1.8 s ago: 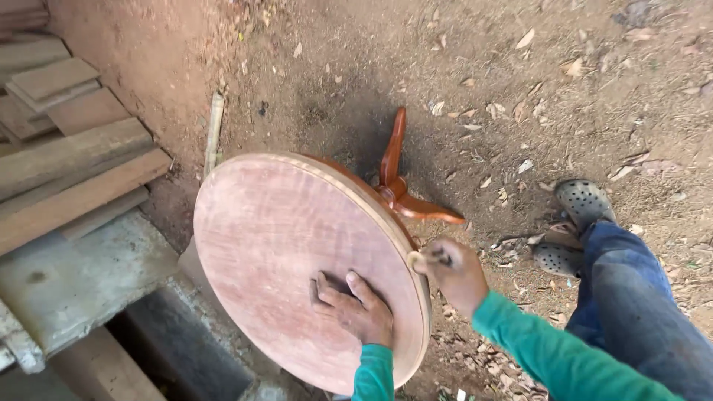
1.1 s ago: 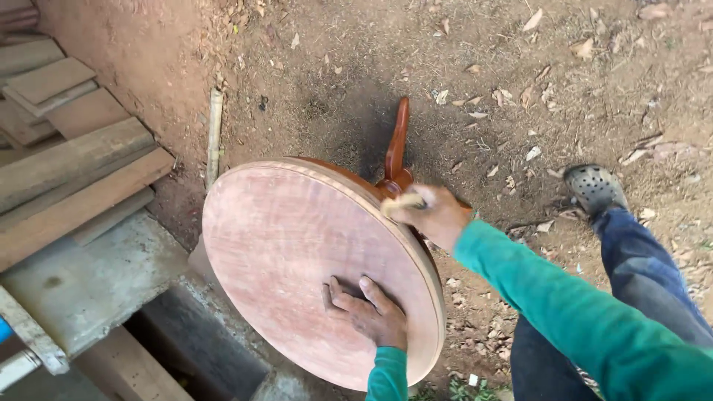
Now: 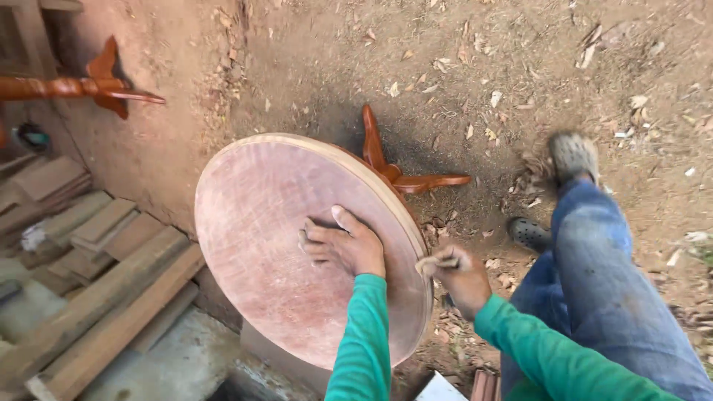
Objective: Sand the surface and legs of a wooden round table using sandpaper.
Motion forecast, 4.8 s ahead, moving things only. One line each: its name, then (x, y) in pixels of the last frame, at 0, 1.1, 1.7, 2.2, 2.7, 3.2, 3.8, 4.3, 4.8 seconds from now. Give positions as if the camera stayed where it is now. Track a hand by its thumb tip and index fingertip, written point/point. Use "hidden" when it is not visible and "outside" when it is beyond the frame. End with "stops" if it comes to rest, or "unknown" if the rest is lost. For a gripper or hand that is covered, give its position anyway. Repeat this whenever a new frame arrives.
folded tan sandpaper: (429, 265) (410, 208) (432, 266) (431, 276) (425, 255) (418, 220) (415, 217) (428, 235) (402, 188)
left hand: (336, 208)/(305, 217) (346, 196)/(311, 198) stops
right hand: (418, 267)/(427, 260) (403, 214)/(405, 204) (428, 273)/(425, 266) (424, 278)/(427, 274) (418, 258)/(416, 254) (409, 226)/(410, 219) (410, 225)/(409, 210) (417, 245)/(419, 230) (390, 199)/(393, 190)

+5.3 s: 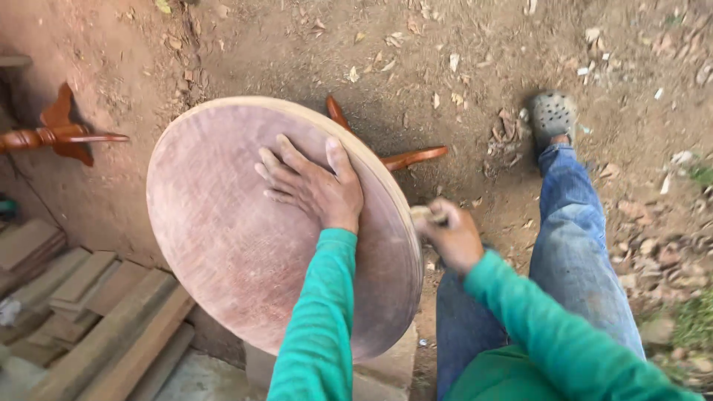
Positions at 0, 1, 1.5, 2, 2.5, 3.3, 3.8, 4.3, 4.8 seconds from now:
folded tan sandpaper: (422, 216) (416, 240) (420, 275) (412, 280) (417, 269) (419, 251) (419, 266) (415, 285) (416, 270)
left hand: (336, 142)/(282, 137) (388, 230)/(347, 196) (388, 224)/(352, 191) (387, 224)/(352, 192) (388, 225)/(354, 193) (389, 227)/(354, 197) (389, 226)/(355, 195) (386, 227)/(351, 196) (387, 227)/(351, 199)
right hand: (407, 227)/(421, 216) (403, 250)/(407, 238) (407, 281)/(410, 274) (401, 285)/(405, 277) (408, 275)/(407, 268) (408, 258)/(409, 250) (396, 202)/(399, 191) (407, 287)/(406, 281) (406, 268)/(407, 264)

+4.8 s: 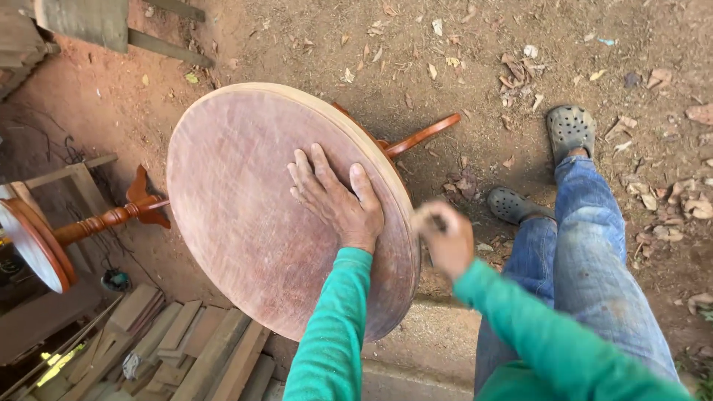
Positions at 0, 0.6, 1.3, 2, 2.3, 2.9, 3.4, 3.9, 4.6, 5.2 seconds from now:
folded tan sandpaper: (422, 221) (426, 236) (429, 224) (421, 296) (437, 231) (462, 260) (427, 215) (434, 244) (400, 281) (406, 277)
left hand: (359, 166)/(317, 145) (359, 168)/(318, 146) (364, 166)/(319, 145) (409, 297)/(406, 274) (435, 256)/(435, 250) (479, 267)/(467, 266) (432, 228)/(437, 218) (425, 252)/(436, 244) (391, 290)/(398, 285) (400, 277)/(416, 278)
right hand: (411, 220)/(412, 216) (415, 236)/(415, 234) (421, 231)/(421, 224) unknown

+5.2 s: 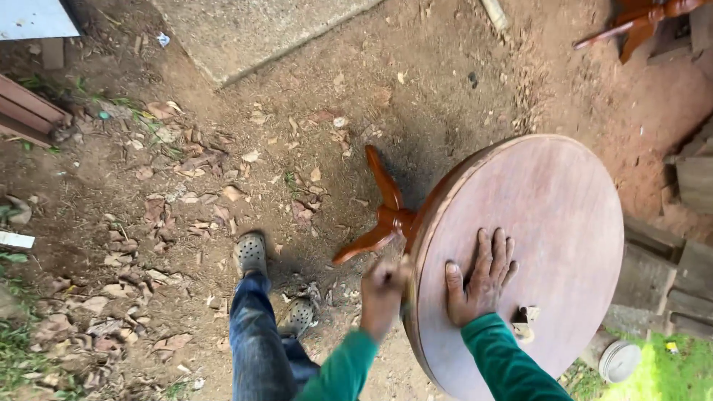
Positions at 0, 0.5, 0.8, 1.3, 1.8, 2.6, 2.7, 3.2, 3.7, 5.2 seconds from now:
folded tan sandpaper: (405, 278) (405, 283) (431, 209) (433, 207) (450, 176) (500, 151) (513, 155) (528, 150) (536, 148) (535, 114)
left hand: (409, 269)/(397, 284) (406, 278)/(398, 288) (447, 195)/(436, 206) (447, 188)/(439, 193) (459, 170)/(447, 184) (518, 142)/(501, 155) (539, 149)/(517, 155) (554, 144)/(532, 153) (549, 142)/(531, 147) (537, 119)/(542, 114)
right hand: (450, 266)/(486, 232) (449, 266)/(484, 230) (444, 267)/(480, 232) (446, 269)/(484, 234) (445, 270)/(483, 235) (508, 161)/(552, 162) (511, 159)/(553, 162) (514, 157)/(554, 161) (513, 155)/(555, 159) (515, 164)/(551, 168)

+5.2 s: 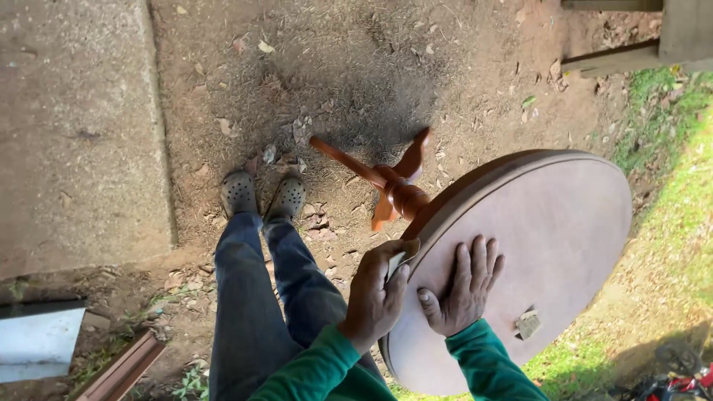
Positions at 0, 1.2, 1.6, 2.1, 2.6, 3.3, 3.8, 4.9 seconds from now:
folded tan sandpaper: (401, 258) (416, 254) (424, 238) (433, 241) (412, 267) (406, 264) (435, 215) (462, 198)
left hand: (406, 270)/(410, 246) (401, 268)/(412, 232) (417, 256)/(428, 222) (412, 256)/(429, 211) (398, 274)/(411, 245) (395, 274)/(409, 249) (418, 232)/(435, 208) (447, 205)/(472, 186)
right hand: (421, 290)/(464, 246) (418, 290)/(461, 244) (415, 289)/(459, 246) (418, 291)/(461, 247) (416, 291)/(459, 245) (417, 290)/(461, 245) (418, 289)/(460, 244) (477, 210)/(536, 189)

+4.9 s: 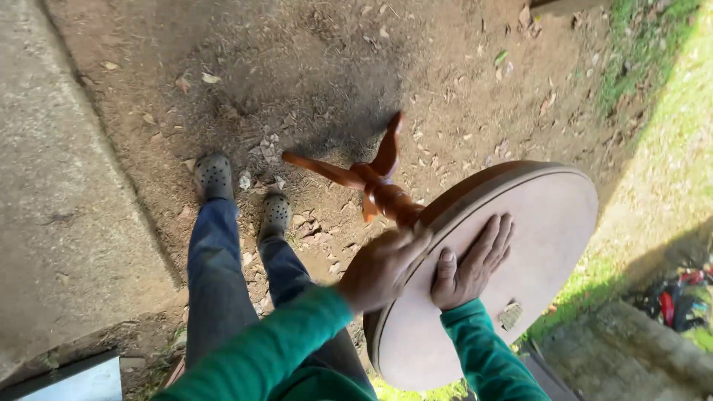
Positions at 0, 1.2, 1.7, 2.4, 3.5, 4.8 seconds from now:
folded tan sandpaper: (423, 243) (468, 214) (439, 243) (444, 224) (490, 194) (380, 252)
left hand: (410, 251)/(431, 229) (455, 221)/(474, 200) (420, 247)/(444, 227) (426, 237)/(444, 208) (463, 198)/(492, 173) (372, 256)/(382, 260)

